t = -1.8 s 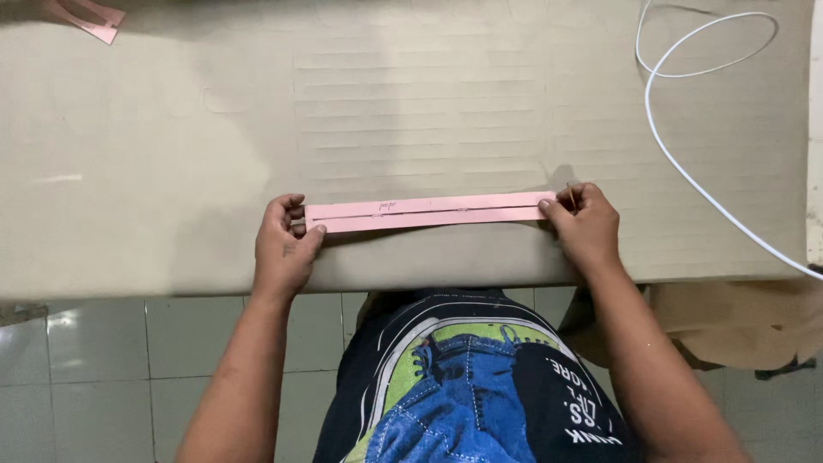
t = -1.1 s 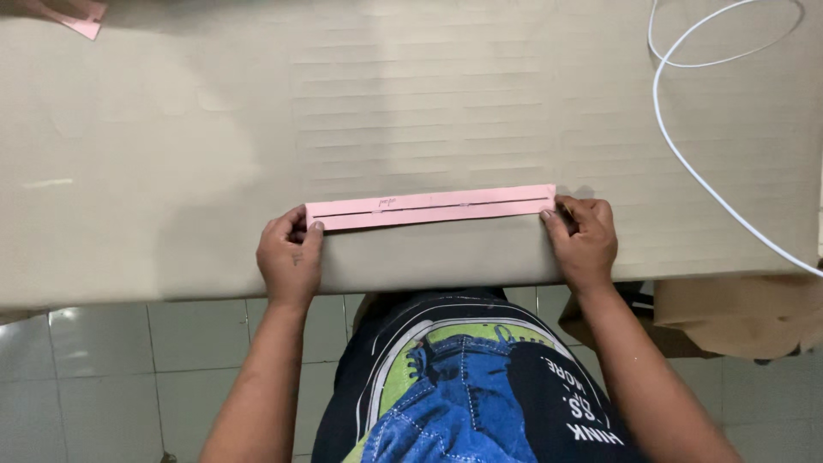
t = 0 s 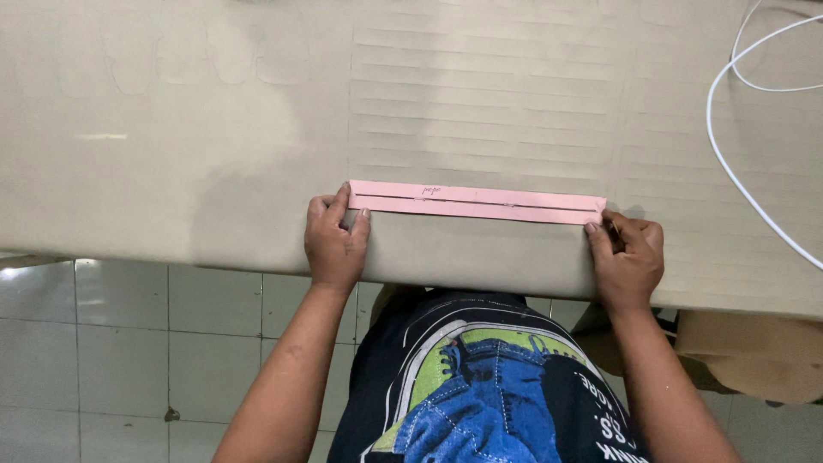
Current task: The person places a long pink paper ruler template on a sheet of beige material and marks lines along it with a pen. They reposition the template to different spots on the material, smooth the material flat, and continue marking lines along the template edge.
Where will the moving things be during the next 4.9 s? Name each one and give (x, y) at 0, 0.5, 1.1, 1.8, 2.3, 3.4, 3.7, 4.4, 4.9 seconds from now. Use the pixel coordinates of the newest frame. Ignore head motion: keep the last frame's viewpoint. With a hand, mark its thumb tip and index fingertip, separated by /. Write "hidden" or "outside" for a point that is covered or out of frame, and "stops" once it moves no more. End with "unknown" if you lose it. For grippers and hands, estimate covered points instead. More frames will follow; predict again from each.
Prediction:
long pink paper ruler template: (477, 202) (478, 204) (472, 204) (475, 201) (476, 201) (485, 203) (487, 195) (492, 187) (505, 179)
thin gold pen: (612, 233) (614, 236) (621, 230) (628, 223) (624, 226) (514, 217) (440, 213) hidden hidden
left hand: (366, 213)/(349, 185) (370, 211)/(353, 188) (441, 246)/(447, 208) (443, 246)/(451, 206) (445, 246)/(453, 208) (445, 249)/(442, 208) (431, 234)/(431, 197) (491, 249)/(473, 208) (499, 249)/(478, 207)
right hand: (588, 228)/(606, 214) (591, 231)/(607, 216) (646, 209)/(640, 203) (614, 220)/(615, 215) (609, 226)/(611, 221) (511, 227)/(509, 219) (449, 223)/(442, 211) (444, 203)/(441, 201) (403, 192)/(398, 193)

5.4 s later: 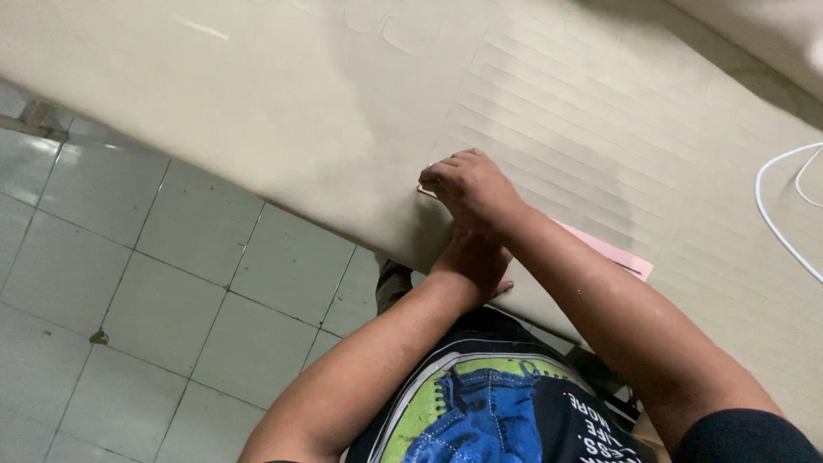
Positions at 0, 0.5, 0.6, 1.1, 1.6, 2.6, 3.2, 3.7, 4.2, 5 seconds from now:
long pink paper ruler template: (562, 229) (445, 187) (442, 187) (471, 199) (493, 213) (513, 233) (509, 236) (509, 238) stops
thin gold pen: hidden hidden hidden hidden (506, 197) (565, 253) (646, 295) (639, 302) (639, 302) (660, 312)
left hand: (511, 287)/(502, 246) (509, 288)/(506, 238) (506, 288)/(503, 240) (503, 291)/(508, 229) (499, 294)/(504, 235) (482, 293)/(488, 239) (481, 296)/(514, 248) (479, 300)/(513, 252) (483, 303)/(516, 253) (476, 255)/(505, 233)
right hand: (427, 189)/(424, 184) (443, 164)/(439, 162) (448, 169)/(444, 167) (491, 215)/(491, 213) (499, 199)/(500, 196) (559, 252)/(559, 252) (642, 291)/(640, 288) (634, 298)/(633, 293) (637, 297)/(637, 294) (664, 311)/(658, 295)

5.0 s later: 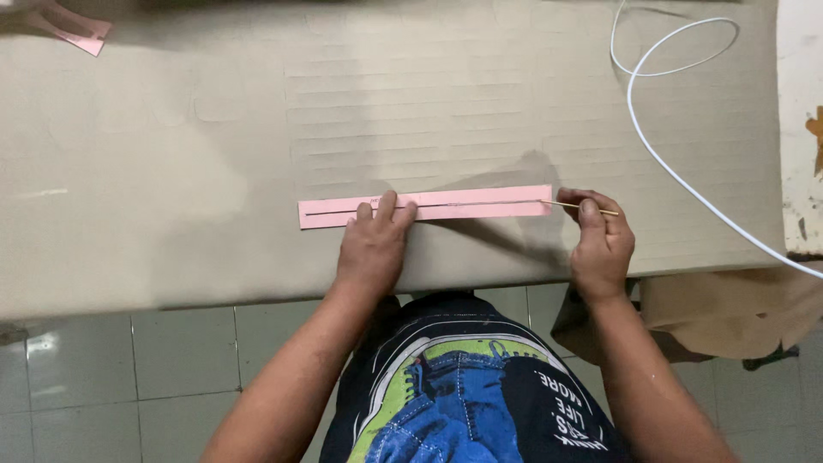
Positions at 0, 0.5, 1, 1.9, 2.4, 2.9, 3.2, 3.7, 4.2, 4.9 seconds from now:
long pink paper ruler template: (426, 206) (419, 211) (385, 252) (429, 238) (416, 239) (415, 237) (417, 233) (416, 233) (416, 235) (415, 240)
thin gold pen: (581, 207) (822, 400) hidden hidden hidden hidden hidden hidden hidden hidden
left hand: (399, 238)/(413, 205) (401, 234)/(392, 215) (417, 251)/(413, 238) (320, 269)/(293, 235) (310, 267)/(293, 243) (305, 266)/(294, 244) (306, 262)/(294, 239) (303, 263)/(291, 240) (302, 266)/(292, 245) (349, 253)/(406, 242)
right hand: (584, 204)/(573, 192) (744, 370)/(744, 350) unknown

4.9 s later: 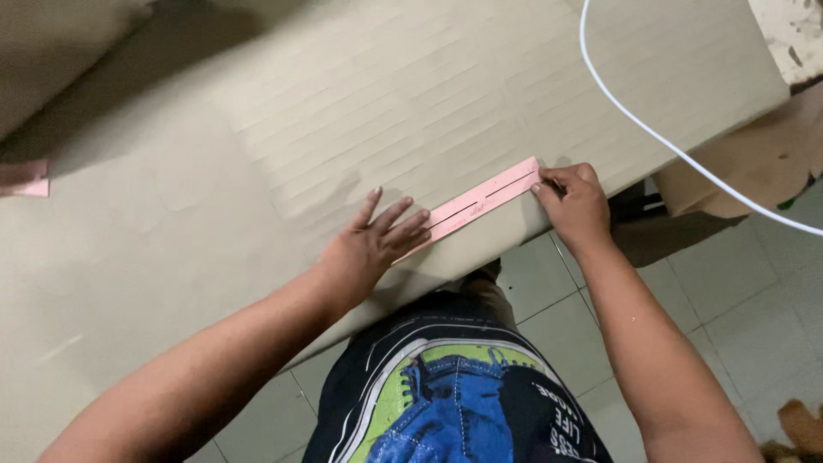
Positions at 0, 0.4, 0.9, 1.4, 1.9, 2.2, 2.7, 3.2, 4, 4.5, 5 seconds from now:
long pink paper ruler template: (435, 224) (448, 212) (473, 199) (491, 187) (489, 184) (493, 185) (435, 230) (435, 230) (429, 227) stops
thin gold pen: hidden (546, 173) (557, 170) (570, 165) (566, 178) (566, 186) (541, 191) (465, 230) (390, 262) (342, 283) (366, 273)
left hand: (378, 262)/(428, 230) (406, 240)/(446, 218) (418, 234)/(453, 213) (434, 233)/(492, 205) (428, 237)/(493, 204) (423, 235)/(507, 200) (394, 244)/(504, 196) (410, 237)/(439, 227) (343, 279)/(427, 226) stops
right hand: (534, 186)/(541, 172) (535, 188)/(539, 173) (566, 179)/(556, 168) (562, 162)/(555, 158) (561, 175)/(556, 177) (563, 182)/(559, 183) (524, 193)/(522, 194) (459, 229)/(462, 226) (365, 291)/(359, 280) (340, 312)/(331, 301) (323, 300)/(310, 288)

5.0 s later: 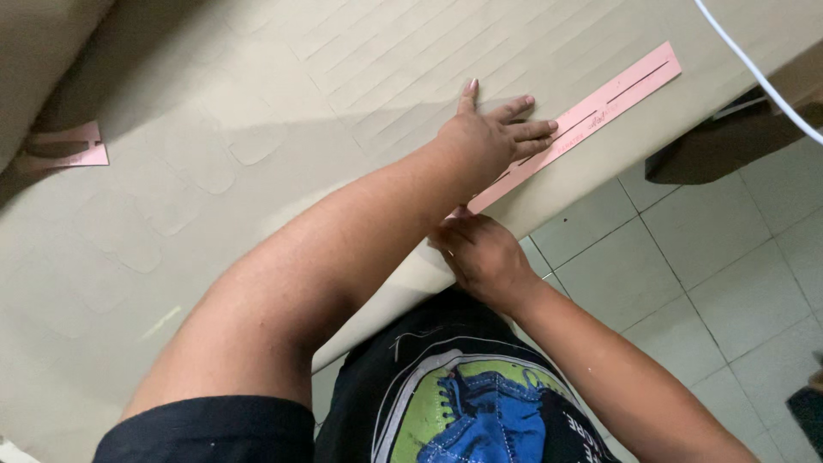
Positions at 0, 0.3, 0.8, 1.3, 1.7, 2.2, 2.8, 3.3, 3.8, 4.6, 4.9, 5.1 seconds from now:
long pink paper ruler template: (557, 141) (556, 143) (554, 146) (555, 144) (552, 145) (548, 145) (551, 145) (555, 144) (549, 145) (568, 171) (574, 172) (579, 176)
thin gold pen: (490, 211) (508, 201) (539, 185) (576, 160) (606, 140) (654, 106) (713, 65) (661, 89) (704, 60) (731, 73) (740, 77) (748, 81)
left hand: (457, 225)/(551, 146) (456, 222)/(548, 146) (510, 189)/(549, 143) (484, 183)/(547, 144) (465, 181)/(553, 135) (461, 182)/(540, 144) (481, 159)/(539, 142) (484, 160)/(544, 140) (494, 161)/(533, 139) (454, 270)/(451, 247) (456, 272)/(454, 250) (461, 272)/(455, 251)
right hand: (444, 248)/(432, 236) (464, 268)/(457, 252) (530, 185)/(532, 179) (453, 243)/(446, 235) (594, 137)/(590, 134) (563, 146)/(563, 143) (710, 60)/(697, 58) (653, 82)/(651, 83) (670, 64)/(682, 57) (691, 91)/(697, 82) (694, 95)/(703, 86) (697, 99)/(708, 92)

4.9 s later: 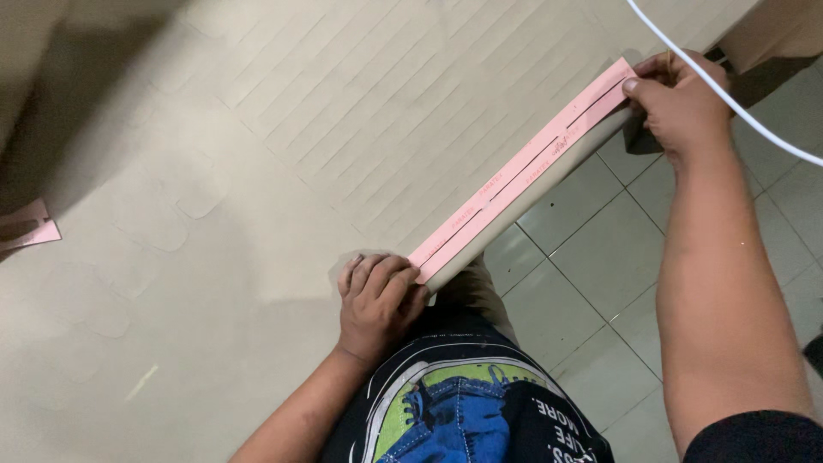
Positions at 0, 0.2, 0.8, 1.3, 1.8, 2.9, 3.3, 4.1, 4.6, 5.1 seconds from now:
long pink paper ruler template: (521, 176) (525, 180) (517, 176) (517, 174) (520, 173) (513, 170) (524, 166) (552, 131) (558, 124) (547, 136)
thin gold pen: (666, 62) (674, 65) (671, 77) (671, 78) (674, 75) hidden hidden (639, 71) (647, 77) (631, 103)
left hand: (421, 288)/(414, 270) (426, 288)/(416, 271) (422, 285)/(414, 270) (423, 283)/(414, 270) (424, 285)/(415, 272) (442, 269)/(443, 219) (470, 211)/(503, 167) (480, 199)/(528, 155) (483, 201)/(517, 162) (488, 194)/(554, 143)
right hand: (628, 84)/(634, 74) (631, 87)/(639, 79) (622, 90)/(634, 84) (626, 91)/(633, 87) (627, 90)/(638, 83) (607, 88)/(622, 78) (598, 95)/(613, 84) (636, 71)/(625, 68) (635, 71)/(629, 76) (621, 104)/(617, 107)

